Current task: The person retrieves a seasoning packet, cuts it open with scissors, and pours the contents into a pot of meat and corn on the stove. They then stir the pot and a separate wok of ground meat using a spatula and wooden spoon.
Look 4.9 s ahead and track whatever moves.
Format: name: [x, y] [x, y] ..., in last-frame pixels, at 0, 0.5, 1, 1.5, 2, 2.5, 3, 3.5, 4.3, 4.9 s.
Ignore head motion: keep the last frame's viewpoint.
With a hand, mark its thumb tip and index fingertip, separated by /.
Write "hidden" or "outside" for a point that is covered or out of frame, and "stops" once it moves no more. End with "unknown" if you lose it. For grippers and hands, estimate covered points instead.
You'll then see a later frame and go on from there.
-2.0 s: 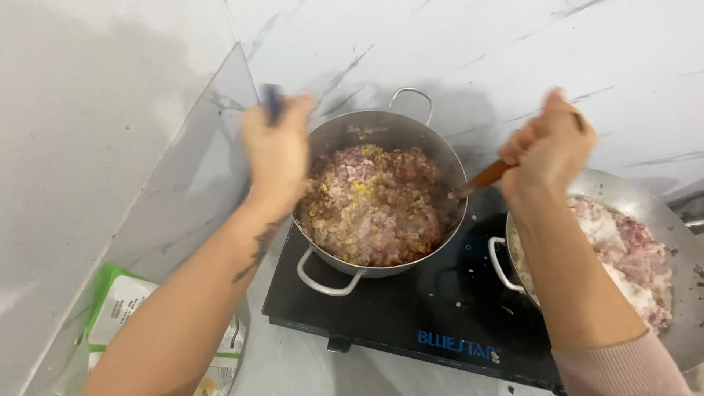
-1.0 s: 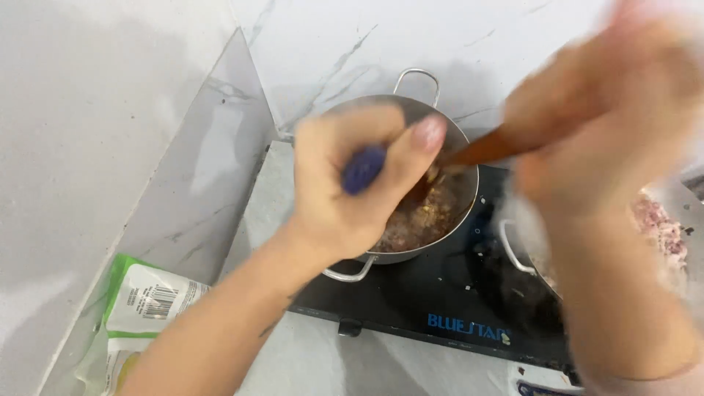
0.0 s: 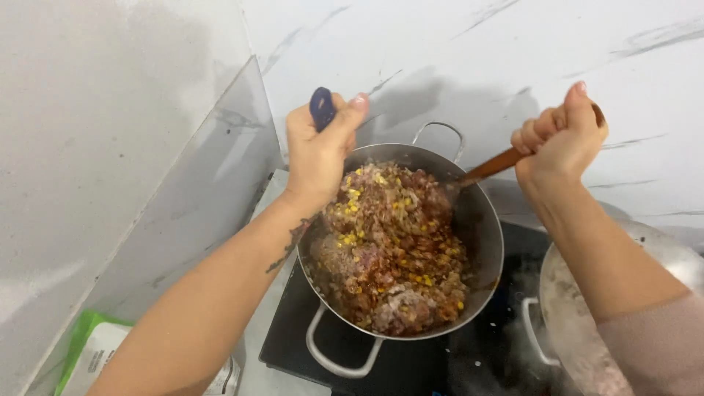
blue-handled metal spoon: [322, 110] [316, 153] outside [391, 376] [331, 116] [238, 161] [334, 223] [406, 296] [329, 198] [363, 293]
wooden spatula: [495, 165] [496, 147] [571, 244] [556, 252] [534, 224] [515, 260] [526, 240] [530, 232] [551, 246] [550, 286]
left hand: [360, 98]/[334, 141] [392, 143]/[332, 190] outside [513, 382]/[399, 373] [358, 124]/[363, 145] [272, 141]/[267, 195] [426, 213]/[368, 275] [522, 306]/[408, 316] [400, 190]/[367, 251] [472, 288]/[369, 310]
right hand: [573, 84]/[571, 135] [602, 38]/[592, 113] outside [643, 113]/[668, 213] [589, 129]/[599, 149] [625, 170]/[624, 240] [619, 136]/[701, 182] [574, 153]/[611, 187] outside/[692, 235] [671, 169]/[655, 251]

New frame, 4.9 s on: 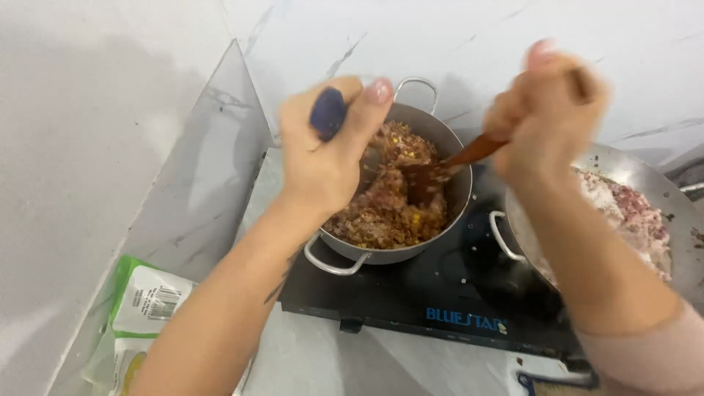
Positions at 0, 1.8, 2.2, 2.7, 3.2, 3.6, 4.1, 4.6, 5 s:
blue-handled metal spoon: [328, 113] [319, 251] [298, 170] [248, 85] [302, 83] [376, 125] [245, 103] [229, 76] [292, 66]
wooden spatula: [479, 150] [484, 140] [483, 98] [494, 153] [460, 122] [466, 107] [483, 175] [505, 117] [469, 94]
left hand: [382, 84]/[337, 141] [380, 204]/[346, 240] [410, 125]/[319, 167] [284, 76]/[278, 100] [352, 52]/[328, 121] [423, 91]/[376, 144] [274, 92]/[265, 123] [264, 53]/[263, 99] [333, 29]/[322, 102]
right hand: [539, 41]/[536, 101] [511, 51]/[554, 89] outside/[571, 48] [559, 69]/[567, 112] outside/[531, 78] [485, 54]/[502, 61] [537, 103]/[546, 125] [595, 14]/[613, 59] [524, 0]/[573, 27]

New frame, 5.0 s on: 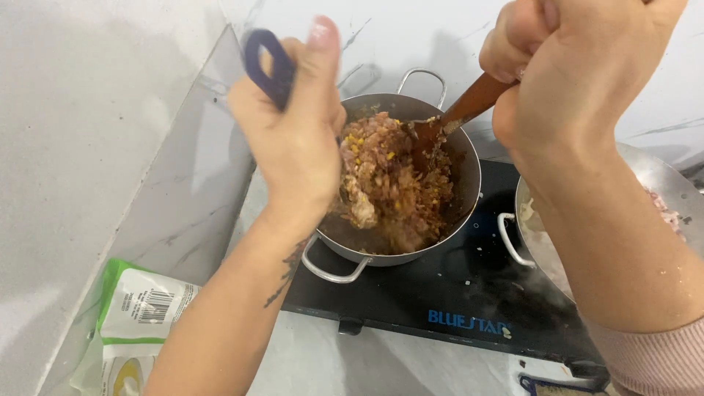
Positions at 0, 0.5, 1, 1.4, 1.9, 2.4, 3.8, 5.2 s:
blue-handled metal spoon: [272, 72] [327, 121] [363, 107] [309, 60] [272, 124] [349, 198] [278, 56] [321, 158]
wooden spatula: [477, 99] [454, 167] [471, 113] [434, 69] [471, 65] [435, 159] [435, 86] [421, 180]
left hand: [319, 29]/[310, 111] [385, 95]/[334, 151] [380, 85]/[377, 119] [347, 44]/[321, 84] [361, 85]/[298, 142] [402, 187]/[375, 216] [317, 40]/[299, 84] [371, 134]/[357, 190]
right hand: outside/[603, 25] [488, 48]/[501, 106] [519, 3]/[515, 53] outside/[481, 22] outside/[573, 9] [442, 98]/[454, 142] outside/[486, 50] [464, 90]/[482, 147]

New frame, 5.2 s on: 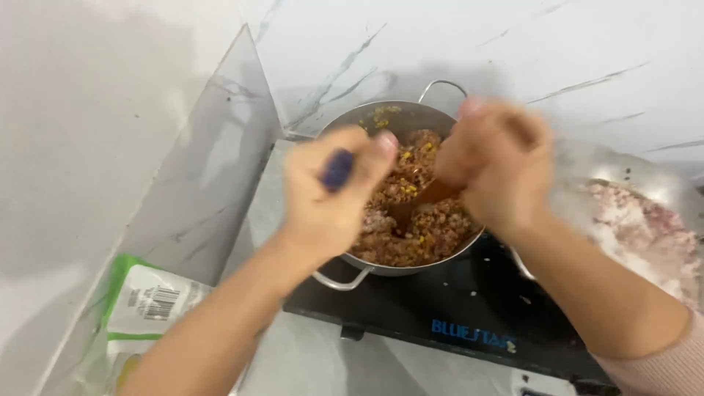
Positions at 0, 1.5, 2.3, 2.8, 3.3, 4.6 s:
blue-handled metal spoon: [337, 171] [278, 184] [358, 106] [318, 77] [378, 155] [624, 176]
wooden spatula: [433, 194] [486, 146] [405, 221] [414, 177] [443, 203] outside
left hand: [388, 150]/[371, 204] [364, 171]/[317, 216] [397, 89]/[355, 131] [356, 73]/[327, 115] [418, 127]/[371, 184] [667, 167]/[653, 199]
right hand: [481, 107]/[497, 164] [625, 69]/[623, 126] [475, 149]/[470, 178] [548, 116]/[486, 159] [492, 202]/[491, 188] outside

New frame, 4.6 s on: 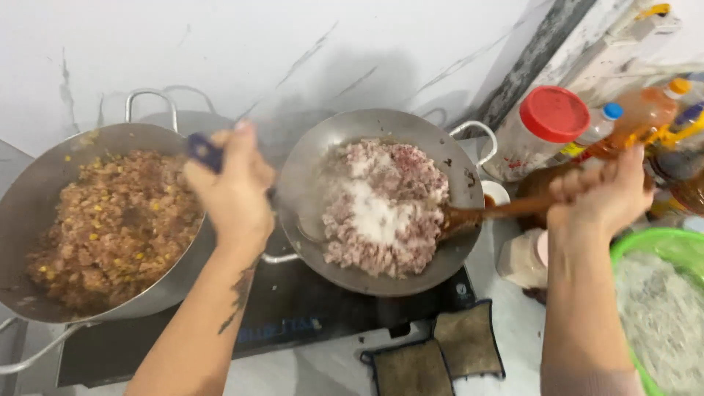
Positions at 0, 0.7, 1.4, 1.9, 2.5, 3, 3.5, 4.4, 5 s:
blue-handled metal spoon: [206, 153] [282, 112] [359, 151] [303, 86] [299, 62] [303, 152] [367, 293] [256, 122] [276, 100]
wooden spatula: [512, 208] [494, 164] [444, 178] [502, 148] [463, 131] [490, 152] [443, 215] [503, 152] [489, 133]
left hand: [253, 130]/[256, 163] [329, 85]/[322, 137] [407, 129]/[382, 177] [340, 66]/[322, 106] [340, 44]/[317, 89] [368, 107]/[338, 170] [409, 258]/[376, 292] [292, 93]/[280, 143] [326, 68]/[312, 125]
right hand: [642, 150]/[612, 190] [601, 91]/[581, 145] [551, 82]/[534, 128] [604, 96]/[581, 142] [540, 75]/[527, 118] [621, 131]/[596, 171] [520, 195]/[509, 230] [597, 93]/[576, 131] [588, 70]/[567, 125]

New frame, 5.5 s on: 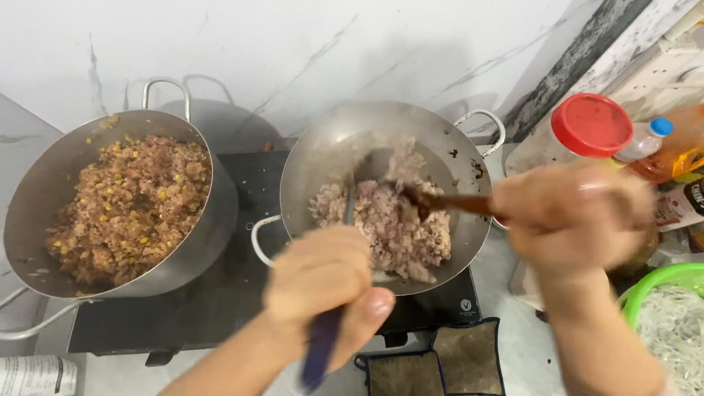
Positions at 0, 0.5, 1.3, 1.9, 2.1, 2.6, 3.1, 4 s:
blue-handled metal spoon: [323, 335] [230, 166] [263, 120] [263, 152] [264, 160] [331, 106] [322, 148] [264, 60]
wooden spatula: [468, 204] [435, 206] [390, 208] [562, 174] [518, 185] [465, 161] [413, 194] [474, 131]
left hand: [374, 280]/[356, 310] [282, 125]/[285, 177] [299, 99]/[273, 145] [296, 117]/[297, 159] [301, 128]/[287, 180] [364, 78]/[350, 134] [360, 119]/[351, 170] [304, 37]/[290, 84]

